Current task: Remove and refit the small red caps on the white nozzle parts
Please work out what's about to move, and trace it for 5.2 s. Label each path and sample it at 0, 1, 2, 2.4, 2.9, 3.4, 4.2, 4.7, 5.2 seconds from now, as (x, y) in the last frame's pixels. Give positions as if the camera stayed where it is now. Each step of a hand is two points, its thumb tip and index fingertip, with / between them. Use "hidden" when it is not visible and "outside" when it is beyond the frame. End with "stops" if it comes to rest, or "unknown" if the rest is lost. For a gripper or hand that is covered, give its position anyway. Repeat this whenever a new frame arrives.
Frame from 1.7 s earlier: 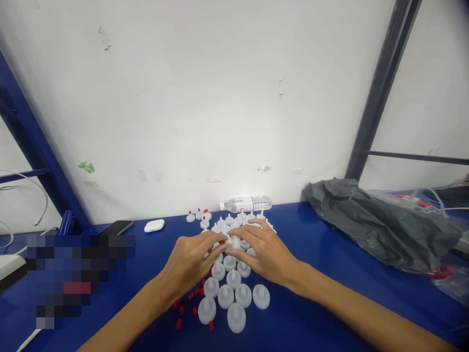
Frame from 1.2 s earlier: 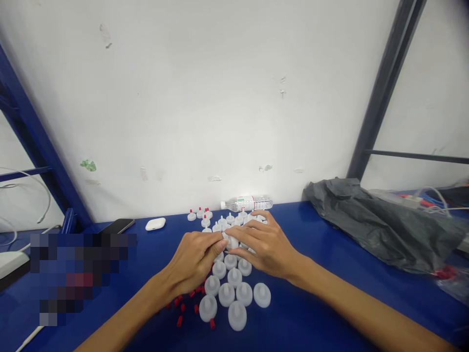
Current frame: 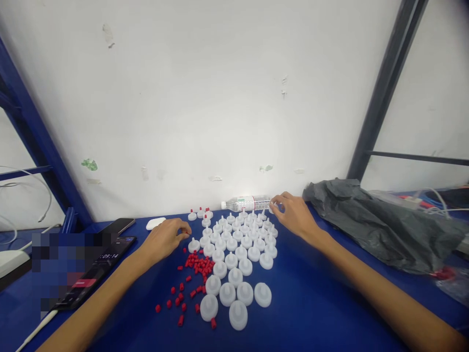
white nozzle part: (274, 206) (278, 227) (278, 227) (278, 227) (278, 227) hidden hidden hidden hidden
white nozzle part: hidden hidden (238, 241) (237, 241) (282, 204) hidden hidden hidden hidden
white nozzle part: (206, 222) (206, 222) (206, 222) (206, 222) (206, 222) (206, 222) (215, 215) (216, 217) (238, 237)
small red cap: (205, 215) (205, 215) hidden hidden hidden hidden hidden (215, 208) (234, 226)
left hand: (186, 234)/(190, 236) (193, 220)/(199, 218) (231, 236)/(232, 238) (231, 240)/(225, 253) (186, 221)/(184, 228) (194, 237)/(191, 243) (219, 214)/(215, 212) (214, 216)/(210, 216) (228, 248)/(236, 238)
right hand: (273, 204)/(272, 204) (271, 206)/(277, 216) (232, 252)/(227, 230) (234, 251)/(228, 230) (278, 205)/(279, 205) (272, 206)/(277, 220) (273, 202)/(274, 214) (257, 212)/(251, 212) (234, 246)/(230, 238)

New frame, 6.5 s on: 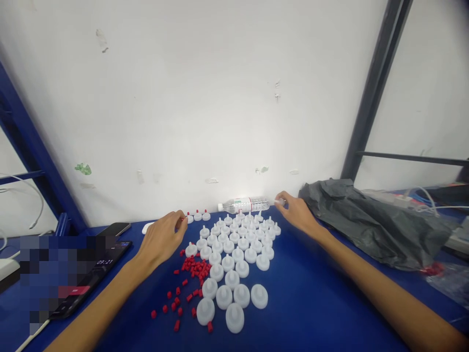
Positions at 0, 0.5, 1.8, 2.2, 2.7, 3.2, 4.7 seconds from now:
white nozzle part: (189, 219) (189, 219) (189, 219) (190, 217) (233, 242) (273, 201) hidden
left hand: (186, 219)/(183, 226) (183, 233)/(189, 232) (185, 216)/(188, 212) (191, 211)/(191, 214) (222, 245)/(227, 242) (189, 216)/(187, 227) (182, 231)/(188, 234)
right hand: (277, 202)/(276, 200) (270, 208)/(271, 212) (267, 206)/(264, 211) (262, 208)/(256, 208) (229, 254)/(219, 228) (267, 204)/(267, 200) (274, 210)/(279, 215)

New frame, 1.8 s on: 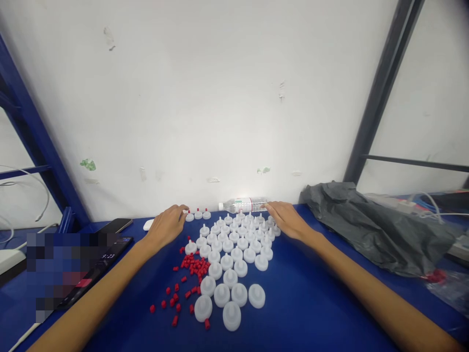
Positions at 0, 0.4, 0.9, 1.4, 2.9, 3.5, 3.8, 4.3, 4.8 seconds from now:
white nozzle part: (190, 217) (191, 215) (233, 241) (274, 202) hidden hidden hidden hidden hidden
white nozzle part: (198, 215) (198, 215) (198, 215) (198, 215) (198, 215) (199, 211) (224, 224) (232, 244) (249, 244)
left hand: (186, 214)/(189, 210) (192, 209)/(192, 212) (221, 244)/(227, 241) (190, 215)/(188, 225) (183, 229)/(188, 232) (197, 208)/(198, 209) (216, 223)/(218, 222) (218, 246)/(222, 248) (182, 210)/(176, 227)
right hand: (268, 207)/(264, 212) (263, 208)/(257, 208) (228, 253)/(219, 227) (267, 204)/(268, 201) (274, 211)/(279, 216) (266, 208)/(265, 211) (235, 238)/(233, 213) (229, 256)/(227, 240) (266, 208)/(262, 203)

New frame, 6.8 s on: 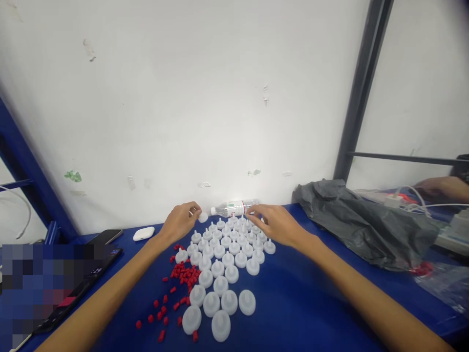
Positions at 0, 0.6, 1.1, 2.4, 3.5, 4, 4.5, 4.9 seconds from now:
white nozzle part: (203, 216) (226, 250) (268, 203) hidden hidden hidden hidden hidden
left hand: (201, 212)/(201, 215) (218, 250)/(217, 254) (181, 224)/(178, 234) (183, 239)/(184, 246) (187, 234)/(177, 223) (169, 226)/(170, 237) (170, 238)/(166, 247) (170, 239)/(166, 248)
right hand: (248, 220)/(245, 217) (218, 267)/(221, 253) (263, 206)/(261, 200) (267, 213)/(275, 220) (263, 212)/(260, 200) (260, 212)/(253, 214) (260, 210)/(249, 214) (268, 218)/(271, 223)

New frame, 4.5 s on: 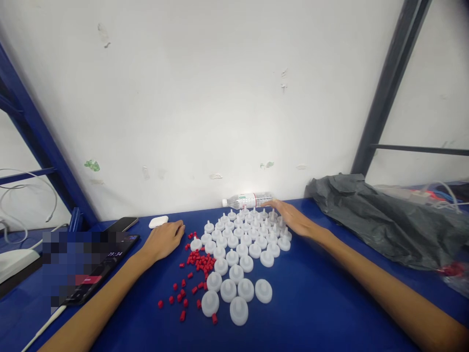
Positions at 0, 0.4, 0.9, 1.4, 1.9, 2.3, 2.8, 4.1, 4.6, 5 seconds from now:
right hand: (275, 202)/(262, 206) (281, 211)/(283, 216) (279, 210)/(281, 216) (278, 208)/(278, 211) (278, 209)/(279, 213) stops

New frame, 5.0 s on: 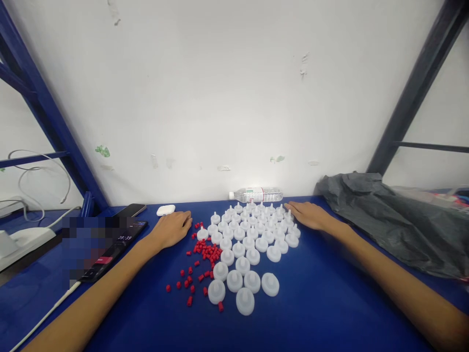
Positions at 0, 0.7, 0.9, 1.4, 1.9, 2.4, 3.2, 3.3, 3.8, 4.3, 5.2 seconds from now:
white nozzle part: (202, 234) (202, 234) (202, 234) (202, 234) (202, 234) (204, 234) (231, 229) (236, 231) (242, 245) (238, 234) (300, 213)
small red cap: (202, 224) (202, 224) (202, 224) (202, 224) (202, 224) hidden hidden hidden (230, 242) (228, 232) hidden
left hand: (192, 219)/(187, 226) (188, 223)/(191, 223) (195, 226)/(194, 225) (193, 222)/(194, 222) (203, 219)/(203, 224) (206, 227)/(206, 232) (218, 232)/(227, 228) (221, 237)/(230, 232) (229, 244)/(234, 242) (225, 235)/(228, 234) (210, 218)/(216, 217)
right hand: (285, 206)/(287, 211) (285, 206)/(290, 213) (285, 206)/(289, 213) (285, 206)/(289, 213) (285, 207)/(289, 213) (285, 207)/(289, 213) (253, 228)/(252, 199) (246, 243)/(243, 209) (242, 256)/(234, 234) (244, 243)/(234, 230) (296, 200)/(299, 204)

